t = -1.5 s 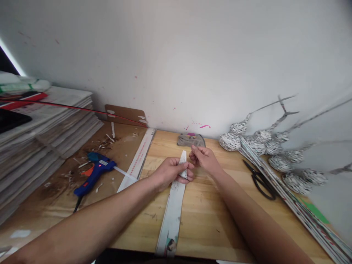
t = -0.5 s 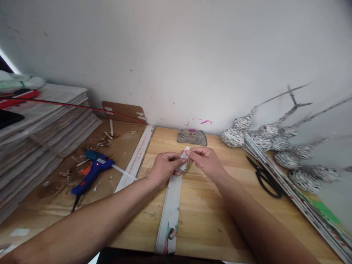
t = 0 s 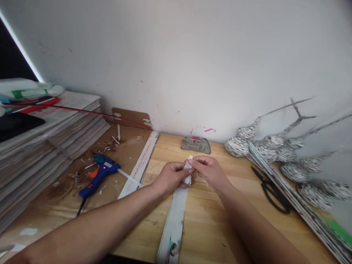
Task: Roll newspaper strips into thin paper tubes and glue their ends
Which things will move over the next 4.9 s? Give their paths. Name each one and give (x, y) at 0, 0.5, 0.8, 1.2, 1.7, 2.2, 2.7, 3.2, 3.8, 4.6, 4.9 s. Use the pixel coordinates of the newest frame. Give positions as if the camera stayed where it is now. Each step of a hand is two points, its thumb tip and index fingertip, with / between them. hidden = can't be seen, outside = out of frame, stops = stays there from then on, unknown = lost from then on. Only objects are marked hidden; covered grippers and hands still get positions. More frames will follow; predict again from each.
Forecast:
left hand: (196, 170)/(193, 173) (197, 173)/(197, 178) (196, 173)/(196, 181) (199, 173)/(200, 178) (201, 179)/(202, 186) (202, 185)/(201, 191) (202, 189)/(201, 192) (201, 188)/(201, 188) (202, 190)/(203, 189) stops
right hand: (189, 160)/(187, 164) (188, 160)/(191, 165) (188, 159)/(192, 166) (191, 160)/(186, 164) (189, 163)/(196, 168) (192, 160)/(198, 166) (191, 162)/(197, 168) (193, 159)/(189, 165) (191, 160)/(195, 165) stops

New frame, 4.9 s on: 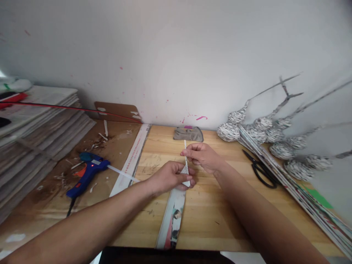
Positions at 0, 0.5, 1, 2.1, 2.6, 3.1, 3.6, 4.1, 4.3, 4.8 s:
newspaper strip rolled into a thin tube: (178, 197) (178, 197) (178, 196) (178, 196) (175, 186) (172, 176) (171, 176) (168, 177) (169, 185) (180, 184)
left hand: (196, 178)/(197, 175) (196, 177)/(196, 175) (196, 177)/(196, 176) (197, 177)/(197, 176) (187, 159)/(188, 160) (176, 149)/(179, 146) (174, 151)/(177, 149) (173, 153)/(176, 153) (181, 163)/(184, 165) (191, 177)/(194, 179)
right hand: (183, 151)/(185, 155) (184, 147)/(185, 154) (184, 150)/(186, 154) (185, 148)/(185, 154) (186, 147)/(181, 150) (177, 157)/(182, 158) (174, 161)/(179, 162) (178, 164)/(181, 165) (186, 146)/(182, 150) (180, 154)/(179, 158)

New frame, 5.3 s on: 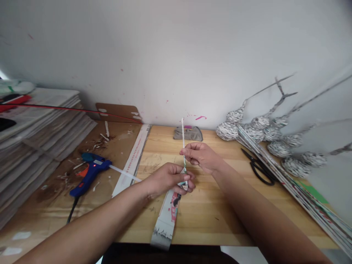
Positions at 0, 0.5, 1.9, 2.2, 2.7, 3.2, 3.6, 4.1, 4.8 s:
newspaper strip rolled into a thin tube: (183, 183) (185, 192) (184, 188) (183, 186) (170, 166) (170, 160) (169, 160) (173, 163) (187, 176)
left hand: (192, 177)/(195, 181) (196, 186)/(198, 192) (193, 180)/(198, 186) (192, 178)/(196, 185) (170, 144)/(176, 144) (168, 145)/(174, 144) (171, 147)/(176, 147) (176, 152)/(182, 155) (195, 180)/(198, 185)
right hand: (181, 151)/(185, 155) (188, 142)/(189, 148) (183, 150)/(184, 155) (183, 149)/(181, 154) (176, 153)/(179, 152) (174, 156)/(176, 160) (171, 158)/(172, 164) (185, 145)/(180, 149) (183, 148)/(184, 154)

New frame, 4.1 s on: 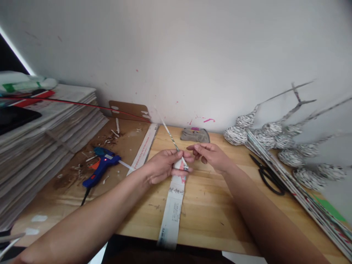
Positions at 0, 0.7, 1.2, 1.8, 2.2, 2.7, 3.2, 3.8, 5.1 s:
newspaper strip rolled into a thin tube: (180, 164) (194, 177) (193, 175) (193, 176) (193, 176) (189, 169) (189, 169) (191, 175) (192, 173)
left hand: (184, 153)/(190, 156) (202, 182)/(205, 188) (201, 182)/(204, 188) (201, 184)/(204, 189) (201, 183)/(204, 189) (197, 175)/(200, 181) (195, 175)/(199, 180) (198, 182)/(202, 187) (198, 182)/(201, 189)
right hand: (193, 147)/(187, 150) (191, 149)/(192, 156) (193, 149)/(191, 153) (192, 150)/(194, 155) (190, 150)/(191, 156) (194, 138)/(194, 137) (193, 136)/(190, 144) (191, 146)/(192, 152) (192, 152)/(192, 157)

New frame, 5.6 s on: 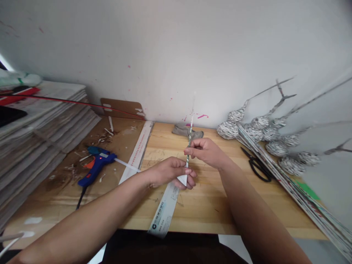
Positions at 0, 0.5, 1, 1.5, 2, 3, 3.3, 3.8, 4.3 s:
right hand: (183, 150)/(186, 154) (186, 141)/(189, 148) (187, 142)/(183, 145) (186, 144)/(191, 149) (188, 143)/(188, 147) (188, 143)/(186, 147) (188, 143)/(186, 147) (185, 152)/(186, 156) (188, 145)/(190, 148)

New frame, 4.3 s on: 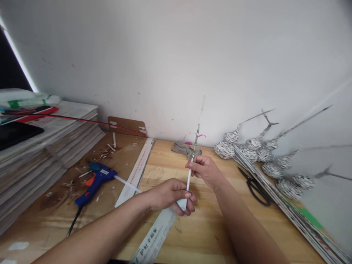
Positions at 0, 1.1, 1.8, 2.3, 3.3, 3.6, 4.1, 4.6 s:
newspaper strip rolled into a thin tube: (189, 182) (182, 170) (188, 161) (186, 164) (186, 173) (189, 173) (215, 168) (192, 156)
left hand: (194, 194)/(196, 202) (189, 176)/(190, 176) (182, 169)/(182, 163) (192, 153)/(193, 152) (180, 148)/(180, 153) (189, 162)/(189, 167) (143, 228)/(151, 209) (162, 143)/(160, 146)
right hand: (187, 164)/(189, 167) (180, 172)/(177, 168) (184, 166)/(187, 169) (184, 172)/(184, 174) (186, 175)/(186, 175) (188, 176)/(187, 177) (215, 157)/(212, 157) (188, 155)/(190, 155)

